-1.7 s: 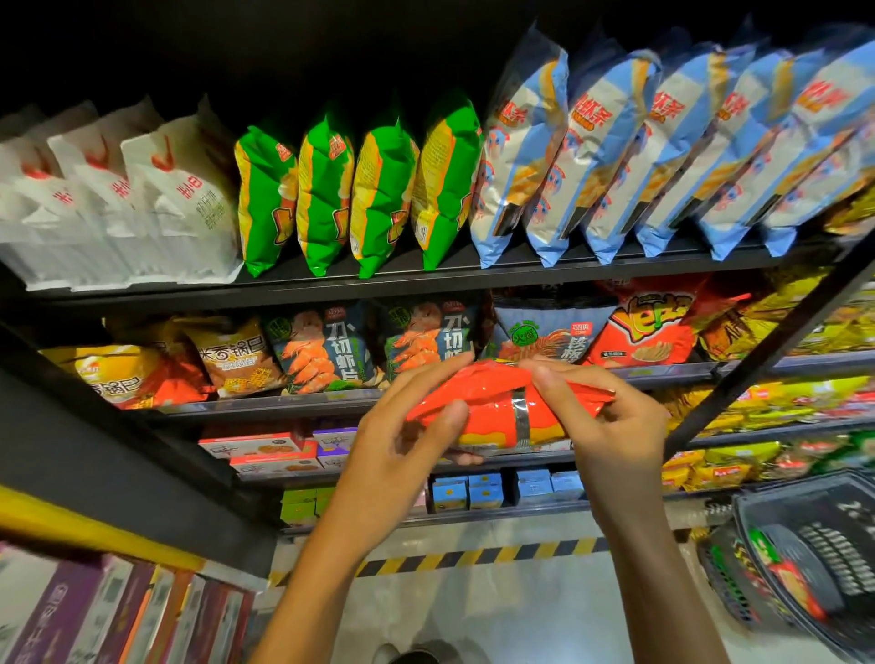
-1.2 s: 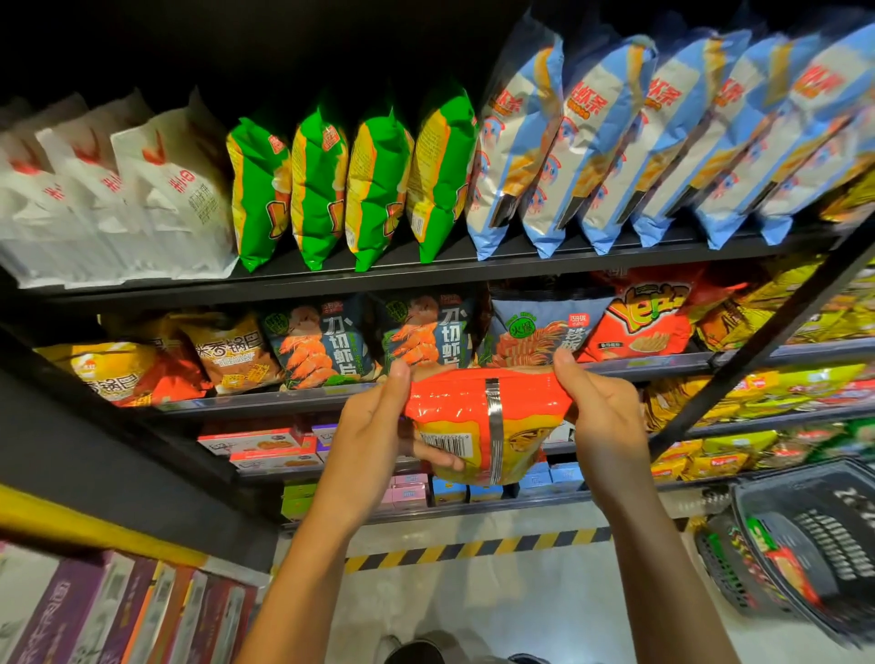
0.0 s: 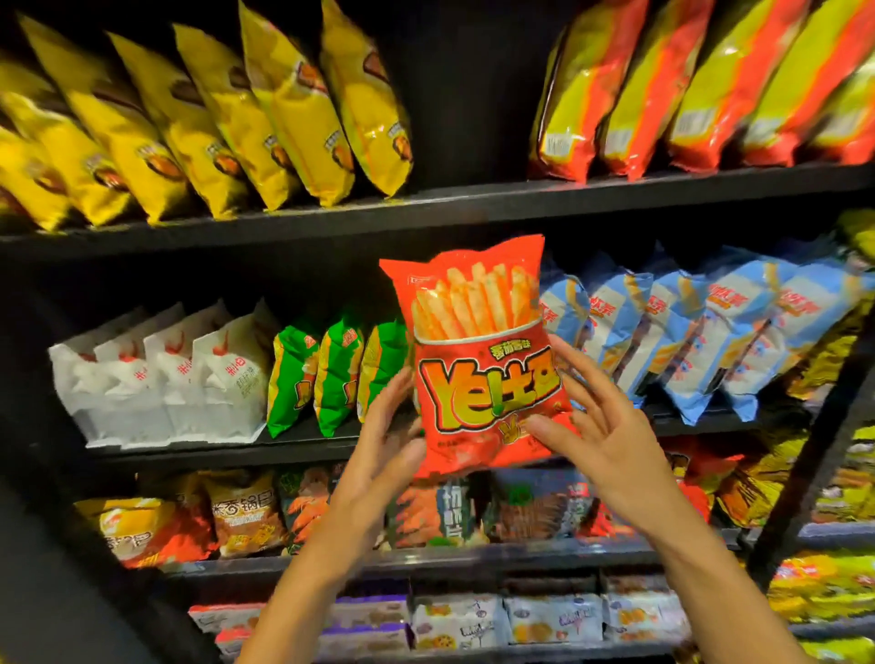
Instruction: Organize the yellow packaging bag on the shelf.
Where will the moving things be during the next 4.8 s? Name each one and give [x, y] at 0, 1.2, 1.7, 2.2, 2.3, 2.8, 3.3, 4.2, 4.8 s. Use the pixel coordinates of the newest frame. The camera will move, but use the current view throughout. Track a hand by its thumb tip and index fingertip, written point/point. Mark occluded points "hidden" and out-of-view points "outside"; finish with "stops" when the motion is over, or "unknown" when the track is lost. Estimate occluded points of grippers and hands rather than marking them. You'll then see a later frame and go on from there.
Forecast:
red potato snack bag: [479, 356] [499, 63] [511, 76] [526, 79] [526, 81] [525, 81] [513, 93] stops
yellow potato snack bag: [366, 99] [366, 99] [366, 99] [366, 99] [366, 99] [366, 99] [363, 98] [282, 98] [392, 456]
left hand: [438, 436]/[412, 363] [518, 121]/[460, 88] [526, 127]/[476, 98] [550, 142]/[498, 108] [539, 144]/[497, 102] [538, 147]/[484, 60] [312, 202]/[313, 166] [288, 181]/[297, 132] [361, 468]/[382, 409]
right hand: [534, 432]/[546, 344] [539, 119]/outside [552, 117]/outside [565, 104]/outside [564, 106]/outside [565, 102]/outside [368, 154]/[386, 65] [323, 228]/[330, 93] [418, 417]/[479, 349]

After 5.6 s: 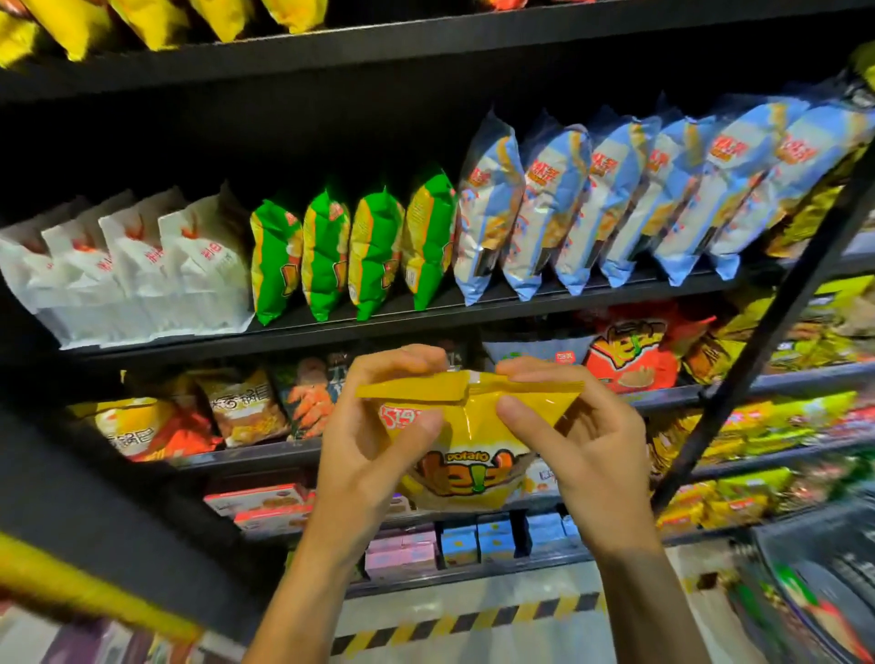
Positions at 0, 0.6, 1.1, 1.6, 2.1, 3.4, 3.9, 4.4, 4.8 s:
yellow potato snack bag: [465, 438] [455, 459] [443, 440] [484, 416] [504, 416] [436, 389] [477, 421] [496, 457] [504, 457]
left hand: [439, 407]/[424, 367] [417, 380]/[416, 384] [388, 383]/[390, 384] [396, 388]/[440, 364] [420, 401]/[439, 349] [407, 418]/[384, 372] [461, 485]/[455, 403] [477, 465]/[468, 410] [476, 456]/[479, 423]
right hand: [511, 408]/[516, 384] [496, 408]/[491, 408] [478, 442]/[482, 361] [535, 394]/[541, 365] [570, 398]/[549, 375] [476, 482]/[492, 382] [551, 421]/[535, 379] [538, 444]/[545, 417] [537, 437]/[548, 418]

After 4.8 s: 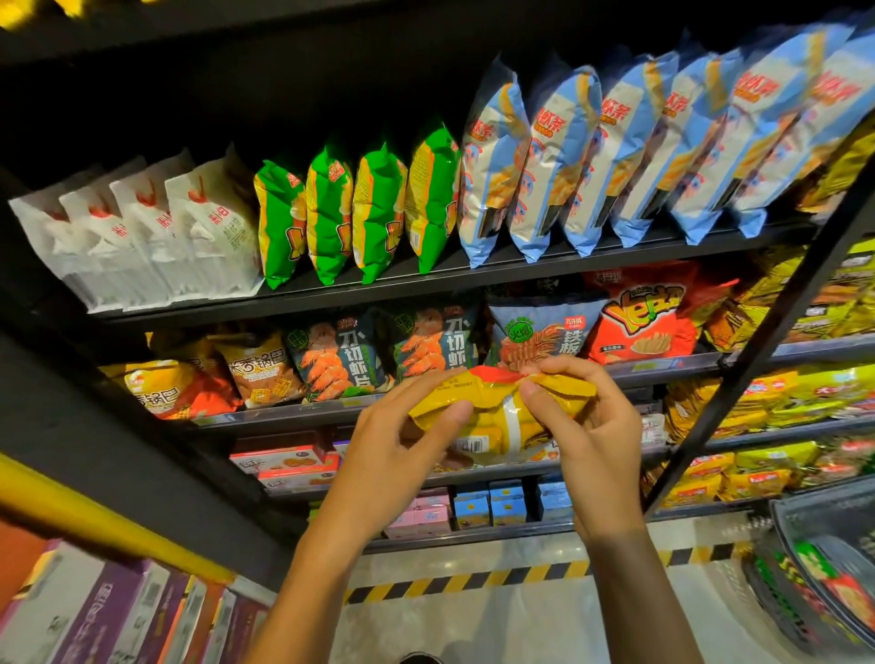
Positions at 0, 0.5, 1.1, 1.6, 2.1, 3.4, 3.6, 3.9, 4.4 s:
yellow potato snack bag: [498, 412] [475, 415] [477, 314] [428, 38] outside outside outside outside outside
left hand: [462, 405]/[468, 375] [405, 376]/[452, 426] [424, 347]/[453, 300] [362, 116]/[352, 59] outside outside outside outside outside
right hand: [526, 389]/[537, 371] [541, 376]/[515, 370] [550, 318]/[526, 285] [511, 116]/[527, 23] outside outside outside outside outside

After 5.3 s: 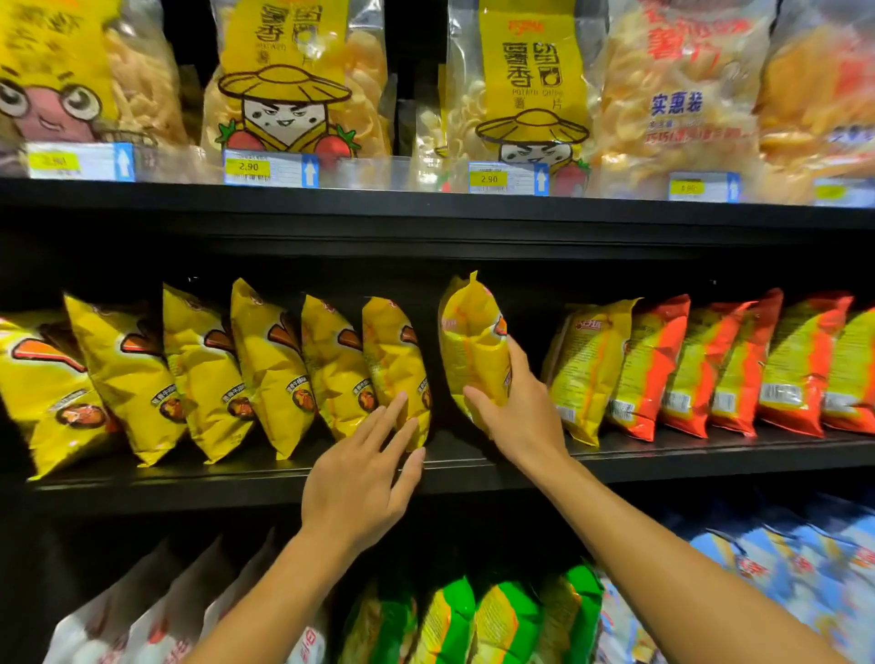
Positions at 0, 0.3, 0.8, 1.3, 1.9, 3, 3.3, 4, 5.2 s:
yellow potato snack bag: [474, 349] [570, 364] [522, 611] outside outside outside outside outside outside
left hand: [420, 451]/[416, 425] [425, 452]/[432, 423] outside/[513, 647] outside outside outside outside outside outside
right hand: [462, 385]/[504, 332] [572, 443]/[619, 344] outside outside outside outside outside outside outside

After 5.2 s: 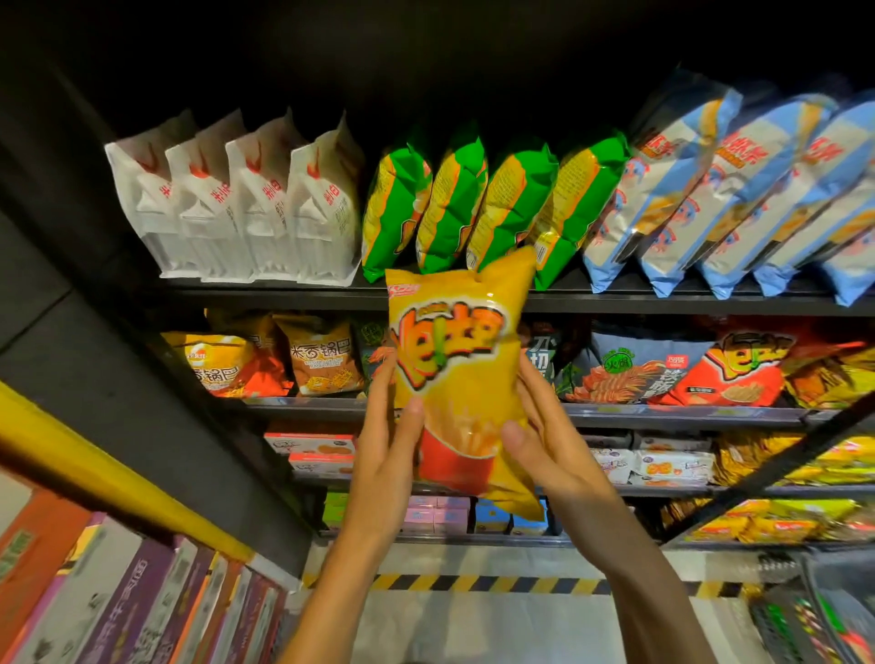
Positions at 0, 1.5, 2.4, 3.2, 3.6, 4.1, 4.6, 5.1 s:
yellow potato snack bag: [461, 376] [523, 429] [507, 410] [490, 307] [505, 99] outside outside outside
left hand: [418, 390]/[403, 350] [483, 440]/[486, 387] [426, 376]/[474, 377] [471, 376]/[434, 308] [482, 216]/[442, 122] outside outside outside
right hand: [489, 429]/[500, 349] [566, 410]/[548, 387] [574, 379]/[538, 371] [532, 394]/[550, 329] [560, 238]/[579, 174] outside outside outside

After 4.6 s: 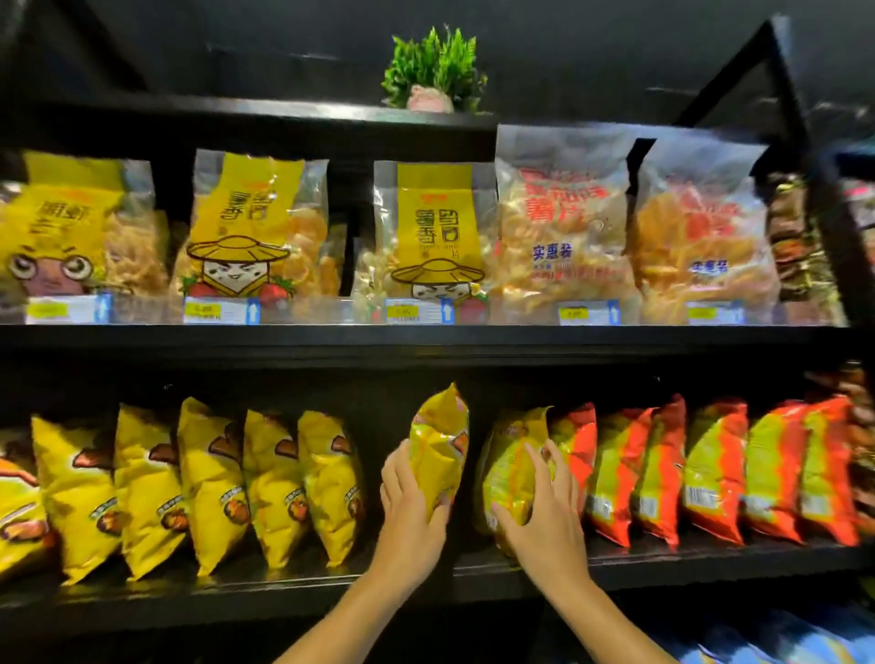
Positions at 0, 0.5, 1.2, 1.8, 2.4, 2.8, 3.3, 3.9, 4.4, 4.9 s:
yellow potato snack bag: [439, 449] [466, 462] [468, 463] [439, 469] [439, 469] [439, 469] [439, 469] [439, 469] hidden hidden
yellow potato snack bag: [332, 485] [332, 485] [332, 485] [332, 485] [329, 467] [348, 471] outside outside outside outside
left hand: [448, 502]/[405, 441] [471, 513]/[435, 452] [489, 510]/[433, 440] [283, 559]/[298, 510] [224, 593]/[236, 574] [209, 604]/[232, 580] outside outside outside outside
right hand: [492, 507]/[527, 442] [488, 508]/[530, 441] [483, 510]/[532, 446] [399, 515]/[410, 453] [323, 509]/[357, 462] [358, 549]/[391, 468] outside outside outside outside

